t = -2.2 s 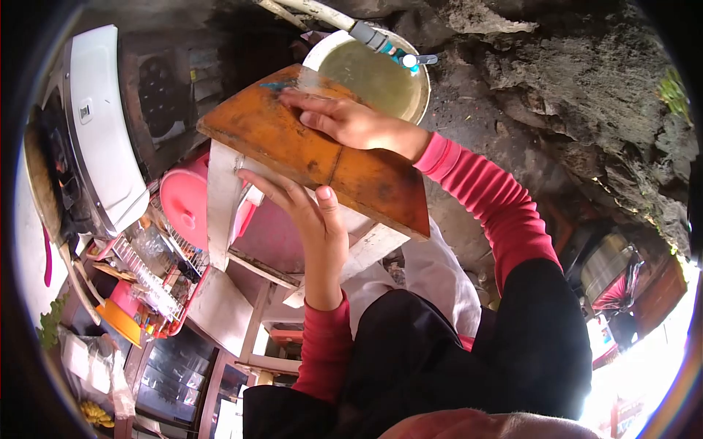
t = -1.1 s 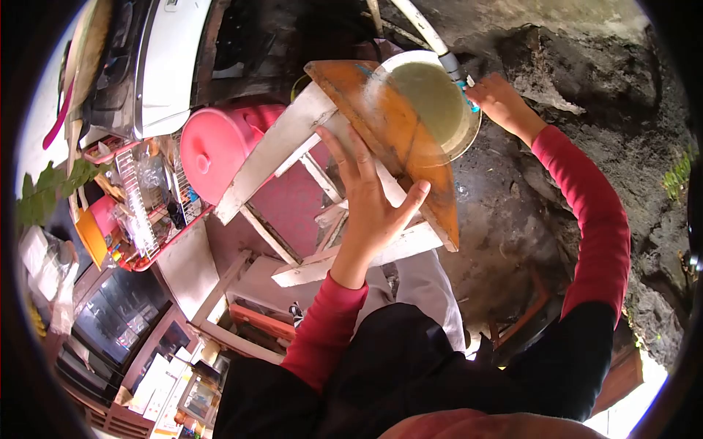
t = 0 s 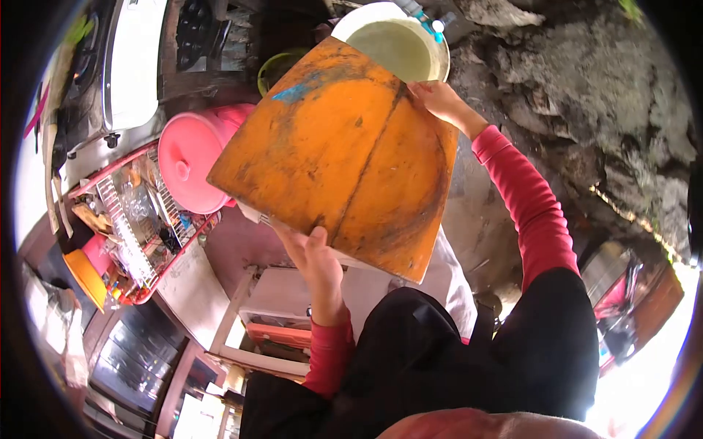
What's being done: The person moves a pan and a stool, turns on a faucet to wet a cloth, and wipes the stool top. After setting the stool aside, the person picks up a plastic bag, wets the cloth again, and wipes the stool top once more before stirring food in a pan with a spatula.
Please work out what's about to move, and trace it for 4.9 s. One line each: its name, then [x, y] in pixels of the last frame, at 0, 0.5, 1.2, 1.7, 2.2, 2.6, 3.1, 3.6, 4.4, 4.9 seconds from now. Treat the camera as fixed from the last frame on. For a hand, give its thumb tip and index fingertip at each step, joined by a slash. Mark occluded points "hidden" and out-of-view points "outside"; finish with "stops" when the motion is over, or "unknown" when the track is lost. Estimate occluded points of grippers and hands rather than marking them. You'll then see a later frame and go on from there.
wooden stool with orange seat: [343, 159] [388, 228] [506, 159] [499, 153] stops
crumpled clear plastic bag: hidden hidden hidden hidden [94, 210] [94, 210] [94, 210] [95, 208] [92, 239] [121, 306]
left hand: [327, 221]/[271, 193] [335, 266]/[338, 244] [500, 143]/[494, 131] [401, 229]/[390, 214] [309, 322]/[300, 311] [278, 332]/[273, 323] [243, 324]/[243, 319] [224, 313]/[227, 308] [119, 293]/[119, 282] [128, 288]/[115, 274]
right hand: [409, 82]/[412, 88] [475, 214]/[464, 212] [546, 186]/[538, 183] [540, 180]/[543, 168] [447, 204]/[455, 208] [242, 249]/[246, 224] [92, 211]/[91, 203] [98, 211]/[100, 205] [78, 221]/[81, 222] [119, 310]/[114, 300]

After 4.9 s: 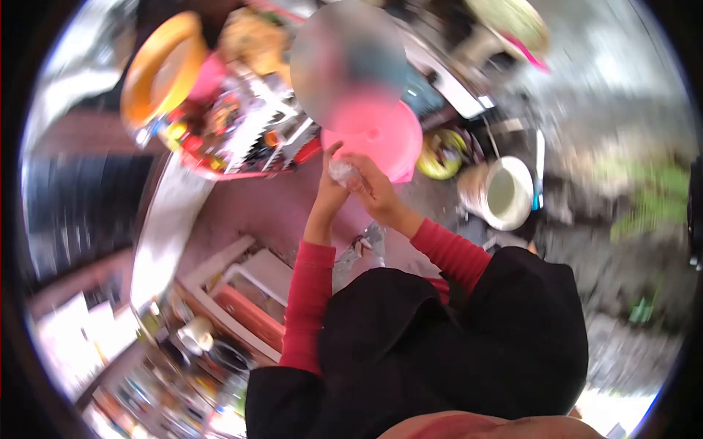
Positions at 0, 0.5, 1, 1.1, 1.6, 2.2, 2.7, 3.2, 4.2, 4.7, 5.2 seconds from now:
crumpled clear plastic bag: [343, 171] [503, 292] [542, 264] [536, 261] [540, 287] [540, 263] [521, 301] [516, 308] [513, 311] [509, 303] [503, 288]
left hand: [359, 168]/[342, 138] [468, 279]/[471, 269] [513, 275]/[514, 258] [510, 275]/[513, 258] [510, 274]/[512, 259] [510, 273]/[513, 257] [513, 271]/[513, 258] [513, 272]/[513, 259] [515, 273]/[513, 259] [509, 276]/[506, 264] [497, 283]/[500, 271]
right hand: [354, 174]/[350, 159] [503, 293]/[508, 293] [535, 265]/[542, 265] [529, 266]/[535, 261] [533, 285]/[540, 287] [531, 265]/[538, 265] [513, 300]/[519, 300] [509, 306]/[514, 308] [511, 310]/[514, 312] [504, 306]/[509, 304] [499, 290]/[503, 288]

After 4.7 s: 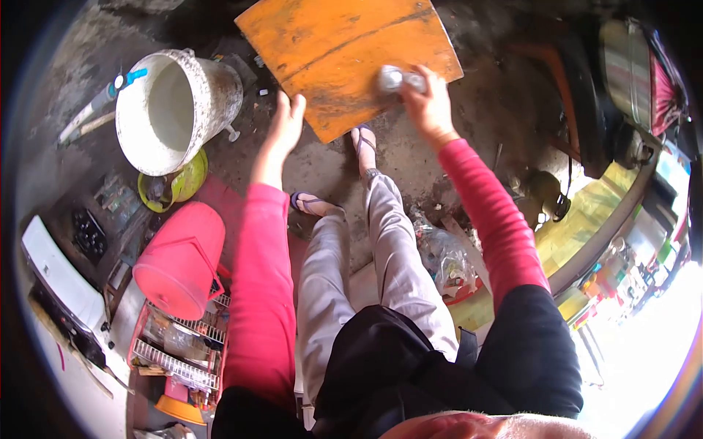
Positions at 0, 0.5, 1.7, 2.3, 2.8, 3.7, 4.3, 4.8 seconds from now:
crumpled clear plastic bag: [398, 80] [336, 110] [390, 89] [336, 104] [394, 10] outside outside outside
left hand: [302, 90]/[286, 82] [321, 123]/[300, 102] [321, 124]/[301, 104] stops
right hand: [406, 89]/[403, 77] [343, 112]/[337, 104] [391, 100]/[391, 97] [347, 114]/[341, 108] [389, 19]/[397, 15] [285, 13]/outside [260, 5]/[262, 0] outside

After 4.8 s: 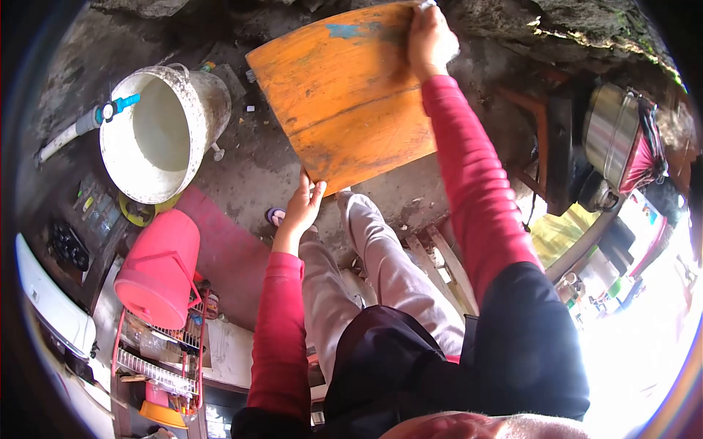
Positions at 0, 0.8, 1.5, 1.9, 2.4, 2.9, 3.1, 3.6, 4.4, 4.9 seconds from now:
wooden stool with orange seat: [351, 97] [350, 100] [358, 103] [357, 102] [350, 99] [354, 101] [351, 108] [353, 114] [361, 118] [359, 111]
crumpled clear plastic bag: [426, 8] [415, 23] [294, 98] [273, 107] [295, 149] [317, 169] [436, 130] [414, 129] [327, 111] [269, 106]
right hand: [421, 8]/[425, 4] [409, 26]/[427, 7] [300, 107]/[301, 70] [276, 118]/[275, 82] [294, 159]/[297, 124] [320, 180]/[318, 150] [435, 131]/[455, 111] [408, 134]/[422, 107] [258, 106]/[253, 72] [262, 112]/[257, 79]

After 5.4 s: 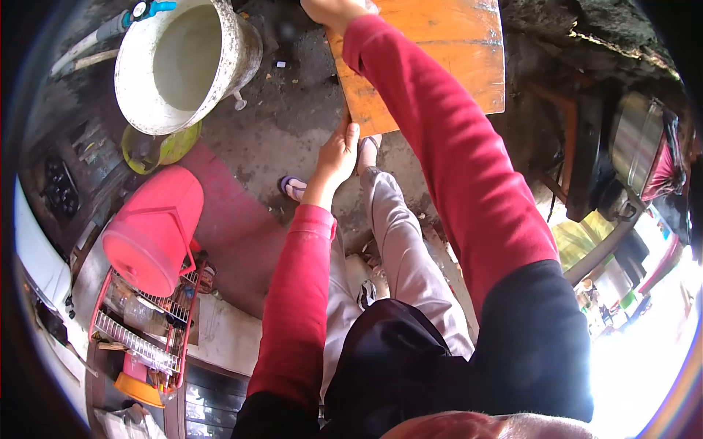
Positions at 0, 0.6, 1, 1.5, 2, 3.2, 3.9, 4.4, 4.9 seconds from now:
wooden stool with orange seat: [415, 49] [414, 47] [413, 44] [407, 46] [402, 56] [408, 50] [405, 46] [413, 44] [413, 44]
crumpled clear plastic bag: hidden hidden hidden outside [489, 71] [342, 7] [417, 38] [449, 207] [437, 301]
left hand: [354, 121]/[345, 100] [354, 119]/[346, 99] [352, 120]/[343, 99] [355, 119]/[347, 98] [362, 121]/[351, 102] [359, 117]/[348, 101] [352, 120]/[343, 111] [338, 165]/[342, 148] [368, 217]/[367, 203]
right hand: outside outside outside outside [482, 74]/[502, 60] [341, 17]/outside [421, 52]/[432, 26] [478, 211]/[469, 194] [443, 310]/[443, 307]

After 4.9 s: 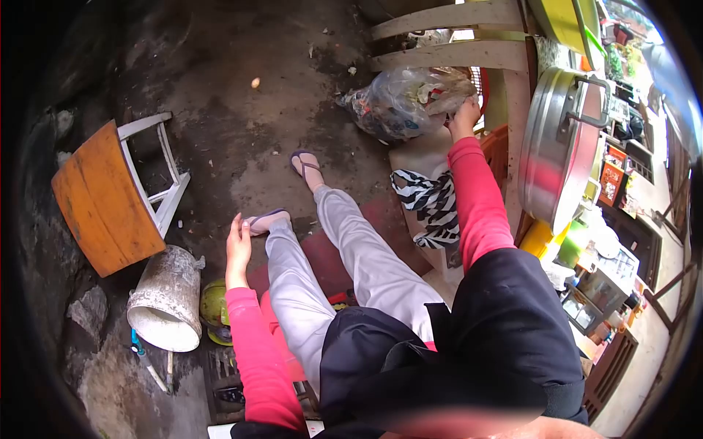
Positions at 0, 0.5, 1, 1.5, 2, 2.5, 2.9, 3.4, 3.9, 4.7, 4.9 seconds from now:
wooden stool with orange seat: [110, 198] [110, 198] [111, 200] [125, 242] [224, 363] [202, 389] [196, 393] [195, 392] [196, 392] [194, 390] hidden
crumpled clear plastic bag: [450, 97] [273, 73] [76, 143] [78, 180] [158, 339] [136, 369] [136, 350] [138, 320] [147, 318] stops
faucet lever handle: [134, 349] [134, 349] [134, 349] [134, 349] [134, 349] [135, 360] [132, 345] [127, 326] stops
left hand: [245, 219]/[239, 209] [184, 258]/[185, 249] [126, 255]/[134, 238] [148, 325]/[148, 306] [262, 416]/[253, 392] [208, 417]/[217, 402] [198, 418]/[210, 406] stops
right hand: [468, 92]/[465, 89] [263, 65]/[257, 60] [72, 156]/[77, 137] [75, 194]/[82, 181] [159, 347]/[160, 333] [142, 370]/[133, 370] [140, 352]/[131, 346] [131, 327]/[137, 328] [142, 325]/[148, 322] [139, 326]/[142, 324] [136, 318]/[141, 320]

